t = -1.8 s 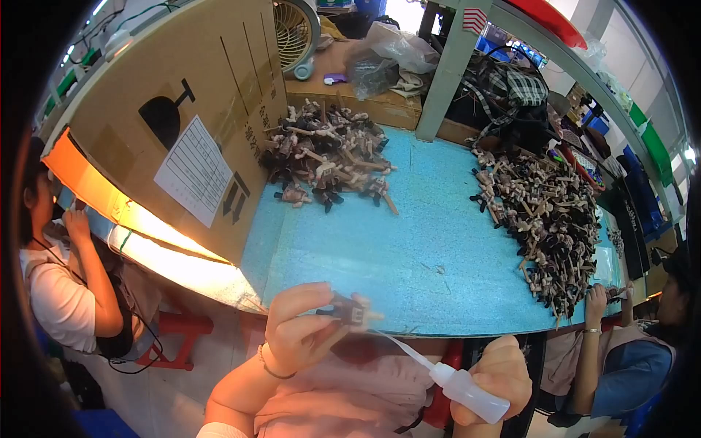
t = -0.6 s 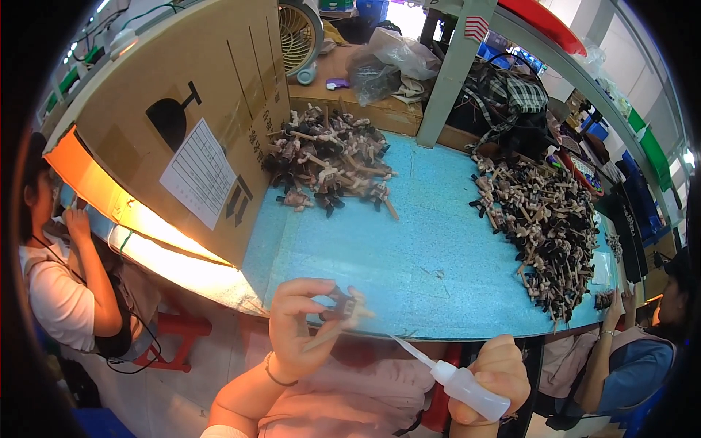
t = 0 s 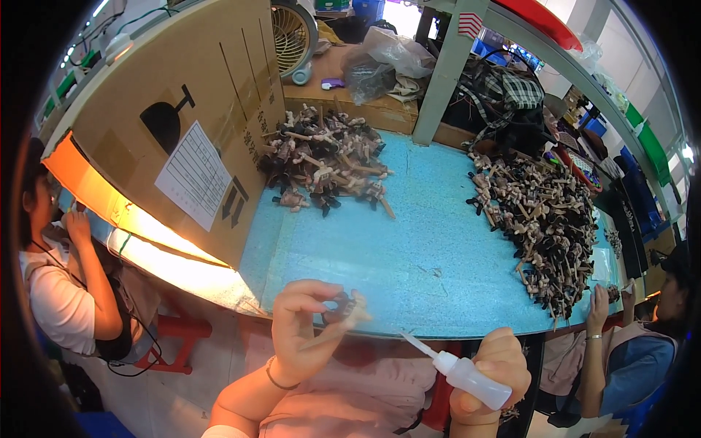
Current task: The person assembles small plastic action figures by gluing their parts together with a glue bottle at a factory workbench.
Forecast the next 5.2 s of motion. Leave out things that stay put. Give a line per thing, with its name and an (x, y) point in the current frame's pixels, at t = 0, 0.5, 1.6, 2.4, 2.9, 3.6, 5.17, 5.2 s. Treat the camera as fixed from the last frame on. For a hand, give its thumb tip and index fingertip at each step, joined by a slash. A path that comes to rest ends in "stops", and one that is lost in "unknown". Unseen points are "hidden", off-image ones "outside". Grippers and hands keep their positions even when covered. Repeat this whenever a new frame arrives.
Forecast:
white plastic glue bottle: (471, 379) (478, 374) (467, 382) (407, 180) (417, 187) stops
small plastic action figure: (345, 310) (348, 315) (335, 315) (228, 360) (175, 376) (159, 345) (354, 341) (354, 341)
left hand: (348, 323)/(320, 306) (352, 330)/(323, 311) (340, 322)/(315, 312) (251, 311)/(243, 300) (178, 361)/(163, 368) (160, 354)/(153, 343) (345, 354)/(355, 332) (345, 355)/(355, 333)
right hand: (448, 417)/(485, 365) (465, 416)/(490, 360) (439, 409)/(467, 372) (400, 190)/(414, 180) (195, 300)/(198, 295) (175, 227)/(176, 226) (377, 323)/(369, 316) (377, 323)/(369, 317)

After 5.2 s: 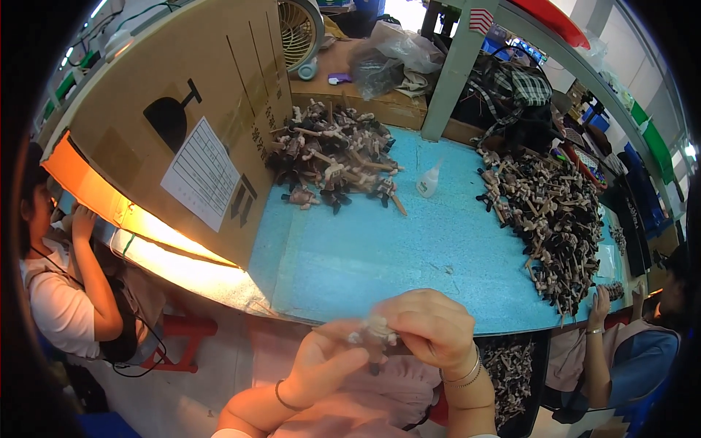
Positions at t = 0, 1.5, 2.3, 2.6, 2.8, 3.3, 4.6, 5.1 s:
small plastic action figure: (370, 342) (359, 311) (392, 317) (385, 311) (386, 314) (391, 323) (383, 331) (393, 343)
small beige figure part: (379, 325) (365, 296) (387, 302) (384, 294) (386, 298) (390, 306) hidden hidden
left hand: (361, 356)/(370, 334) (357, 320)/(353, 307) (373, 330)/(374, 295) (380, 333)/(372, 287) (383, 339)/(374, 288) (402, 365)/(380, 297) (382, 348)/(388, 300) (401, 368)/(420, 309)
right hand: (393, 323)/(386, 318) (380, 329)/(379, 302) (386, 361)/(392, 292) (371, 345)/(390, 286) (368, 345)/(391, 290) (384, 351)/(389, 299) (386, 355)/(396, 311) (392, 360)/(410, 326)

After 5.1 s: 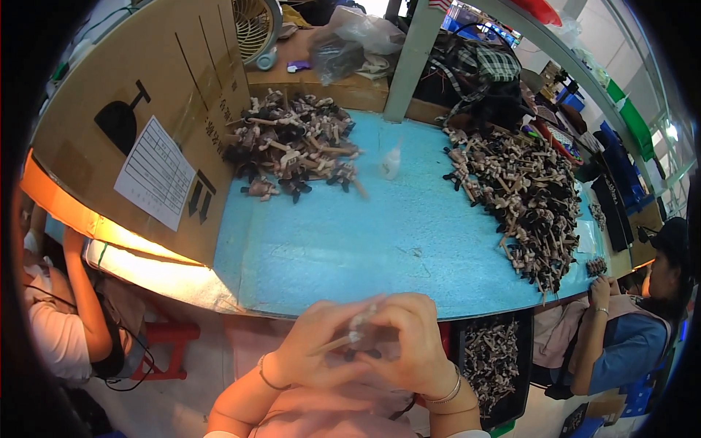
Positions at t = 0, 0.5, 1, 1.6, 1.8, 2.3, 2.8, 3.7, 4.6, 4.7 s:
white plastic glue bottle: (390, 164) (390, 164) (390, 164) (390, 164) (390, 164) (409, 203) (445, 295) (425, 372) (424, 371) (431, 373)
small plastic action figure: (260, 189) (260, 189) (260, 189) (273, 211) (293, 224) (286, 263) (284, 294) (297, 306) stops
left hand: (370, 359)/(382, 296) (367, 355)/(365, 299) (320, 292)/(318, 259) (281, 226)/(271, 211) (292, 232)/(266, 213) (297, 268)/(283, 251) (294, 304)/(271, 296) (306, 313)/(283, 314) (290, 309)/(279, 312) (288, 308)/(277, 309)
right hand: (362, 351)/(374, 315) (362, 345)/(378, 301) (554, 198)/(568, 188) (478, 193)/(488, 169) (400, 185)/(412, 163) (399, 213)/(402, 203) (440, 308)/(445, 277) (396, 387)/(427, 351) (405, 408)/(434, 350) (409, 408)/(437, 350)

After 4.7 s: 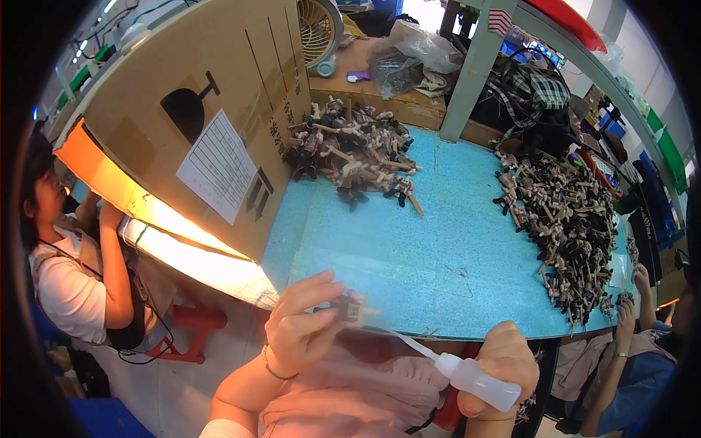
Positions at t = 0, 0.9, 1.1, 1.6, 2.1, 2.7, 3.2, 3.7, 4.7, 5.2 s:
white plastic glue bottle: (479, 381) (474, 378) (469, 381) (468, 382) (479, 373) (477, 377) (487, 365) (457, 182) stops
small plastic action figure: (347, 309) (343, 306) (344, 306) (342, 306) (343, 311) (344, 315) (337, 312) (306, 327) (165, 328) (177, 320)
left hand: (337, 311)/(330, 311) (346, 321)/(322, 307) (348, 323)/(324, 305) (347, 322)/(326, 304) (348, 324)/(325, 306) (349, 335)/(325, 314) (346, 328)/(320, 309) (326, 333)/(304, 319) (190, 330)/(175, 329) (201, 328)/(185, 316)
right hand: (446, 416)/(478, 364) (444, 416)/(478, 363) (436, 417)/(471, 366) (435, 419)/(471, 365) (451, 414)/(484, 357) (446, 415)/(485, 361) (467, 392)/(493, 343) (451, 185)/(459, 180) (221, 204)/(230, 199) (198, 240)/(196, 235)

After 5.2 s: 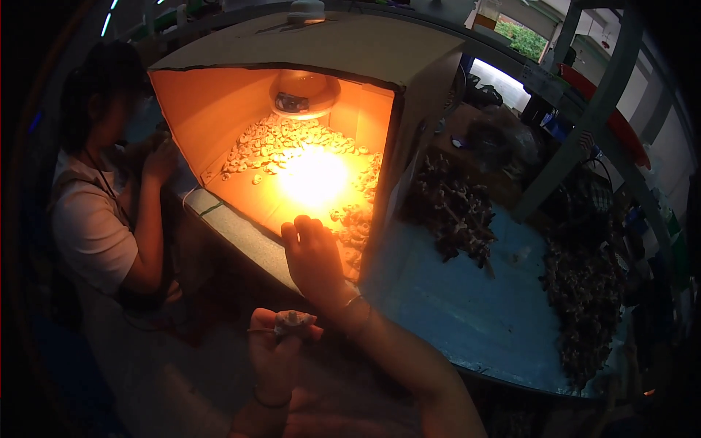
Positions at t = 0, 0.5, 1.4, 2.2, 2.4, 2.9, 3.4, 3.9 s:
small plastic action figure: (292, 323) (413, 343) (450, 355) (442, 341) (445, 337) (474, 358) (472, 352) (473, 352)
small beige figure part: hidden (446, 331) (460, 347) (450, 331) (450, 327) (473, 344) (475, 338) (479, 340)
left hand: (297, 333)/(280, 318) (406, 360)/(409, 336) (446, 369)/(443, 351) (435, 352)/(435, 334) (443, 350)/(439, 331) (458, 350)/(469, 336) (474, 379)/(480, 329) (473, 379)/(482, 330)
right hand: (297, 243)/(297, 238) (447, 336)/(453, 322) (466, 354)/(472, 346) (451, 357)/(467, 332) (444, 351)/(463, 330) (462, 386)/(476, 336) (459, 377)/(470, 331) (462, 374)/(474, 334)

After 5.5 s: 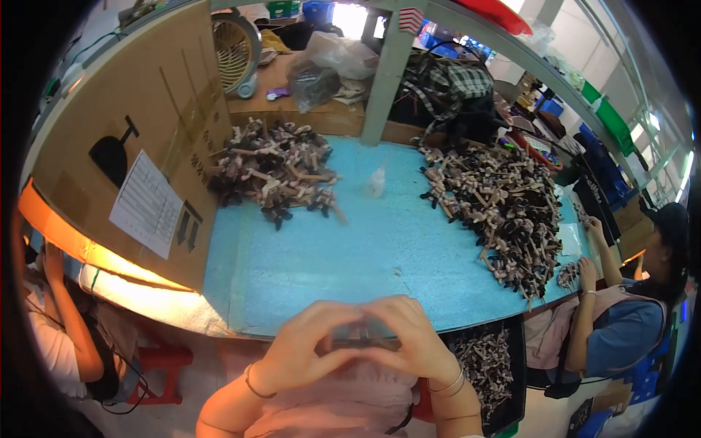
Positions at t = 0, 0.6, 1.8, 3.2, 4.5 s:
white plastic glue bottle: (376, 183) (376, 183) (381, 272) (410, 389) (415, 394)
small plastic action figure: (359, 333) (542, 196) hidden hidden hidden
small plastic action figure: hidden (265, 189) (267, 274) (295, 331) (287, 328)
left hand: (353, 354)/(357, 315) (274, 214)/(269, 186) (268, 286)/(266, 265) (294, 340)/(275, 334) (283, 332)/(269, 328)
right hand: (364, 354)/(366, 306) (541, 192)/(555, 195) (375, 281)/(385, 263) (387, 424)/(421, 371) (395, 428)/(428, 374)

